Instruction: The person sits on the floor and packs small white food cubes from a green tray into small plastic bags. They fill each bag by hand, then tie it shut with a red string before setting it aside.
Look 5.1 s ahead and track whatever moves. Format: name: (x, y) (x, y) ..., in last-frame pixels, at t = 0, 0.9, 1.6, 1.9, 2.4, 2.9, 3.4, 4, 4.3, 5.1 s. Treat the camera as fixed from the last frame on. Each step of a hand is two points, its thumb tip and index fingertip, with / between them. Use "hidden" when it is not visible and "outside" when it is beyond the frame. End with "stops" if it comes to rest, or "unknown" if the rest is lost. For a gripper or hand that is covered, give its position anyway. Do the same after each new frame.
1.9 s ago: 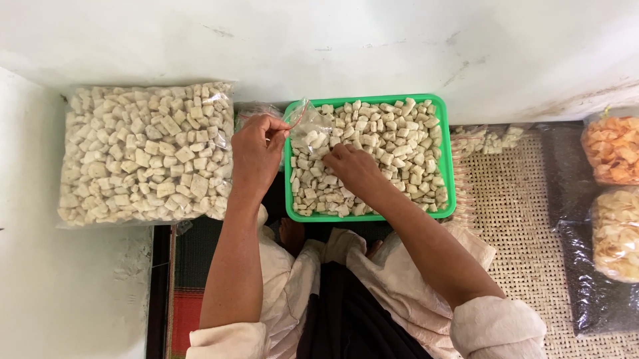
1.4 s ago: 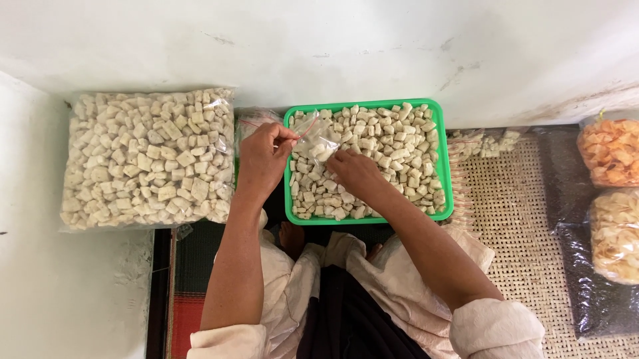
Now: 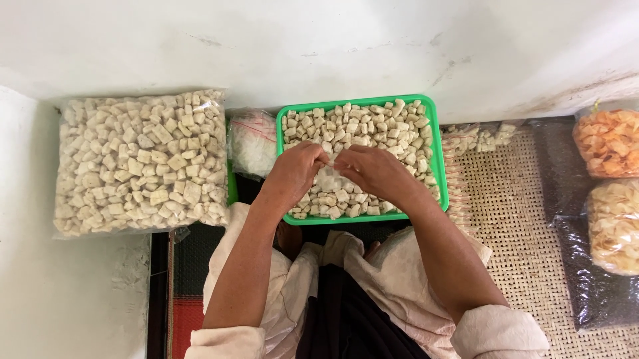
small clear zip bag with red strip: (330, 174) (340, 165) (341, 163) (343, 157) (347, 153) (339, 162) (328, 164) (313, 152) (316, 152) (329, 164)
left hand: (326, 166)/(325, 167) (338, 181)/(342, 165) (347, 171)/(348, 154) (343, 164)/(345, 161) (346, 165)/(347, 155) (335, 161)/(343, 138) (314, 162)/(313, 163) (299, 148)/(298, 149) (301, 147)/(301, 147) (312, 160)/(314, 159)
right hand: (343, 173)/(340, 169) (349, 175)/(352, 168) (354, 168)/(356, 163) (354, 169)/(357, 161) (354, 165)/(356, 162) (347, 168)/(349, 164) (343, 161)/(330, 140) (344, 200)/(338, 186) (343, 196)/(337, 183) (372, 152)/(370, 135)

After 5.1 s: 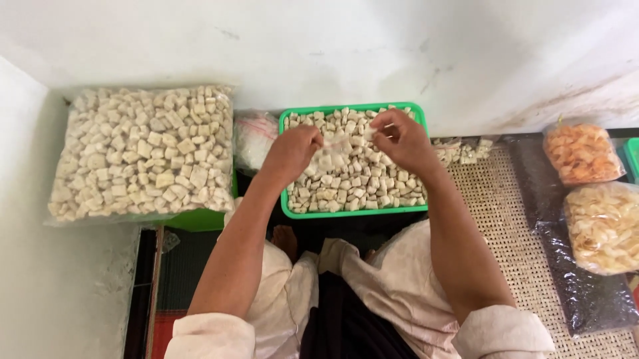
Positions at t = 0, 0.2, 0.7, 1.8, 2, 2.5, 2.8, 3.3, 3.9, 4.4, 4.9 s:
small clear zip bag with red strip: (333, 153) (340, 162) (334, 167) (334, 168) (334, 169) (330, 170) (330, 171) (330, 165) (336, 159) stops
small white food cube: (379, 131) (355, 137) hidden hidden hidden hidden hidden hidden hidden hidden hidden
left hand: (318, 148)/(320, 147) (325, 157)/(326, 157) (329, 156)/(328, 156) (331, 155)/(327, 157) (331, 155)/(328, 157) (329, 155)/(327, 156) (328, 157)/(326, 157) (322, 154)/(323, 154) stops
right hand: (376, 137)/(373, 120) (361, 138)/(352, 130) (346, 152)/(342, 151) (344, 163)/(339, 153) (343, 166)/(339, 156) (338, 173)/(330, 153) (341, 168)/(333, 156) (383, 132)/(377, 124) (409, 169)/(406, 162) (404, 173)/(401, 166) (388, 159)/(380, 153)

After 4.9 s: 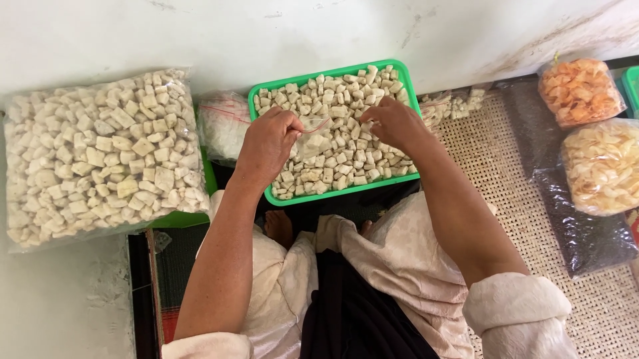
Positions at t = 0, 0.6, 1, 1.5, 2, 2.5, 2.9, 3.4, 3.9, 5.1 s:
small clear zip bag with red strip: (313, 138) (317, 141) (324, 142) (324, 140) (324, 144) (323, 143) (325, 143) (320, 145) (315, 152) (305, 130)
small white food cube: hidden (353, 103) (331, 114) hidden hidden hidden hidden hidden hidden hidden
left hand: (299, 134)/(300, 134) (305, 139)/(304, 136) (308, 140)/(310, 139) (310, 136)/(308, 133) (314, 132)/(310, 129) (313, 134)/(310, 132) (312, 135)/(310, 131) (309, 134)/(310, 131) (311, 137)/(311, 133) (304, 142)/(300, 122)
right hand: (373, 129)/(363, 123) (363, 107)/(353, 89) (345, 116)/(333, 113) (334, 137)/(332, 103) (326, 145)/(328, 124) (329, 156)/(318, 110) (328, 152)/(327, 133) (328, 135)/(319, 127) (325, 147)/(329, 144) (366, 168)/(357, 156)

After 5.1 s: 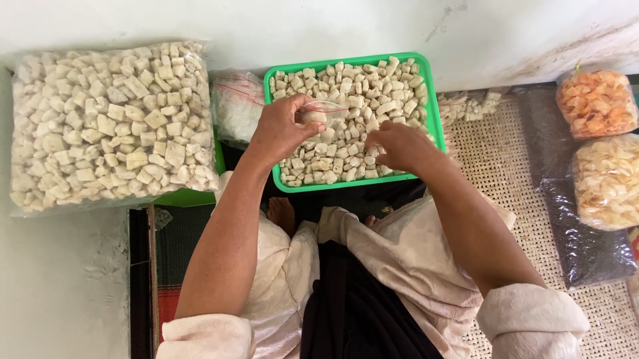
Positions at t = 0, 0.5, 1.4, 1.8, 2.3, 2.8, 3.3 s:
small clear zip bag with red strip: (323, 117) (325, 120) (335, 135) stops
left hand: (320, 129)/(318, 108) (323, 135)/(321, 114) (333, 148)/(333, 131) (332, 141)/(334, 128) (334, 143)/(337, 128) (338, 146)/(337, 131) (338, 148)/(340, 133)
right hand: (378, 162)/(370, 149) (379, 144)/(373, 142) (350, 128)/(345, 129) (347, 135)/(342, 128) (353, 141)/(347, 129) (348, 135)/(343, 130) (351, 135)/(351, 134)

